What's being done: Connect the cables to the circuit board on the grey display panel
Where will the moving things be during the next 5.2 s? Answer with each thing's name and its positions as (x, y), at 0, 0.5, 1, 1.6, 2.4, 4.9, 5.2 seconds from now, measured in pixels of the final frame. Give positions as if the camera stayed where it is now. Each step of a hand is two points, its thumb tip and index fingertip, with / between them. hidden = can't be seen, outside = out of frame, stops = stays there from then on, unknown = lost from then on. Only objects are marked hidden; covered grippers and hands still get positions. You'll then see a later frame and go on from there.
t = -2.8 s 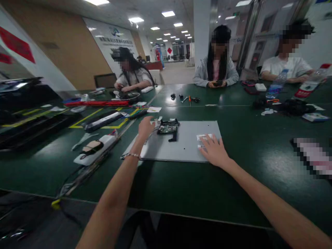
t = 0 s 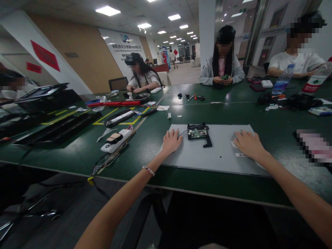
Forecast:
left hand: (181, 136)/(178, 130) (183, 137)/(180, 132) (183, 136)/(182, 131) (187, 140)/(187, 134) (183, 138)/(188, 134) unknown

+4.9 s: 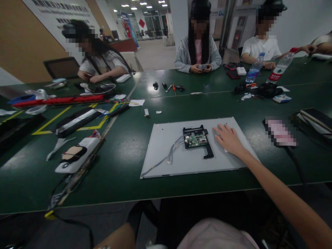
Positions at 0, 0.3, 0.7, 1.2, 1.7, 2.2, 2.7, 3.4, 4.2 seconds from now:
circuit board in black bracket with grey cables: (196, 139) (196, 139) (196, 139) (196, 139) (199, 140) (199, 140) (202, 142) stops
right hand: (217, 136)/(215, 129) (217, 136)/(215, 129) (217, 137)/(214, 129) (221, 138)/(219, 128) (215, 141)/(211, 126) (207, 146)/(202, 126) (209, 149)/(206, 125) (211, 139)/(208, 124) (212, 138)/(207, 125)

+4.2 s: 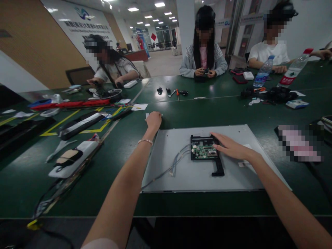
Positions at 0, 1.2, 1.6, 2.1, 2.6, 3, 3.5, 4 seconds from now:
short white tape piece: (161, 115) hidden hidden (205, 137) (205, 137) (205, 137) (208, 138) (208, 138)
left hand: (159, 115)/(161, 117) (205, 141)/(208, 140) (201, 142)/(202, 137) (200, 142)/(202, 136) (199, 142)/(202, 137) (199, 142)/(202, 137) (163, 126)/(168, 123) (150, 126)/(152, 122)
right hand: (215, 147)/(209, 132) (212, 140)/(208, 140) (213, 138)/(209, 138) (212, 139)/(207, 138) (213, 138)/(207, 136) (213, 139)/(206, 138) (215, 135)/(211, 130) (216, 134)/(213, 128)

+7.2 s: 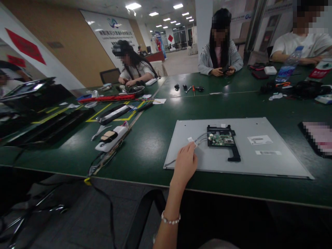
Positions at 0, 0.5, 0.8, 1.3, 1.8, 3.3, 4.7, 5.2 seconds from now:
grey display panel: (228, 146) (228, 146) (228, 146) (225, 145) (202, 140) (179, 134) (178, 133) (182, 136)
circuit board in black bracket with grey cables: (220, 138) (220, 138) (220, 138) (220, 138) (200, 134) (167, 123) (163, 109) (159, 112)
long white tape piece: (191, 140) (191, 140) (191, 140) (193, 142) (171, 111) stops
left hand: (193, 155)/(197, 146) (194, 148)/(196, 147) (197, 150)/(197, 147) (193, 147)/(196, 144) (196, 149)/(200, 146) (176, 132)/(171, 121) (162, 113)/(164, 109) (150, 129)/(148, 125)

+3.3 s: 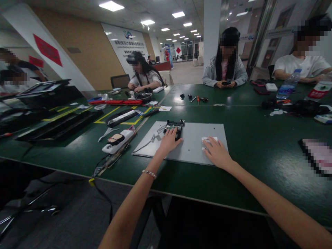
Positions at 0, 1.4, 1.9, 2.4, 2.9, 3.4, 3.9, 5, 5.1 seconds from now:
grey display panel: (184, 142) (183, 139) (186, 142) (188, 144) (195, 147) (197, 148) (203, 149) (226, 155) (226, 155)
circuit board in black bracket with grey cables: (174, 131) (174, 127) (205, 139) stops
left hand: (181, 139)/(177, 129) (168, 120)/(171, 116) (156, 134)/(154, 130) (153, 131)/(153, 131) (159, 136)/(158, 134) (160, 136)/(161, 136) (163, 137)/(165, 138) (186, 152)/(182, 143) (186, 152)/(182, 143)
right hand: (204, 150)/(203, 142) (203, 149)/(202, 141) (208, 152)/(205, 143) (227, 147)/(227, 138) (239, 150)/(238, 151) (245, 149)/(242, 148) (241, 152)/(240, 148) (240, 156)/(239, 148) (241, 156)/(240, 148)

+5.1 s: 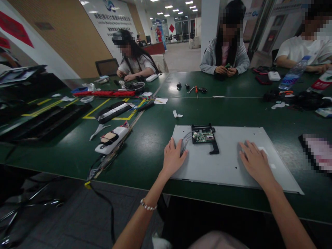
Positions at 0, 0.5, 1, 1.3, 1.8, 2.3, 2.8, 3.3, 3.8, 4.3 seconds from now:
circuit board in black bracket with grey cables: (203, 136) (203, 136) (203, 136) (203, 136) (209, 137) (219, 146) (223, 150) stops
left hand: (186, 151)/(181, 141) (188, 151)/(184, 141) (189, 151)/(182, 138) (188, 141)/(186, 129) (202, 146)/(204, 134) (212, 156)/(213, 142) (213, 159)/(212, 140) (175, 119)/(177, 114) (177, 115)/(180, 115) (178, 115)/(180, 117)
right hand: (242, 154)/(240, 145) (251, 168)/(249, 154) (252, 173)/(249, 159) (253, 173)/(249, 159) (253, 172)/(249, 159) (253, 172)/(249, 159) (237, 165)/(231, 150) (238, 166)/(233, 153) stops

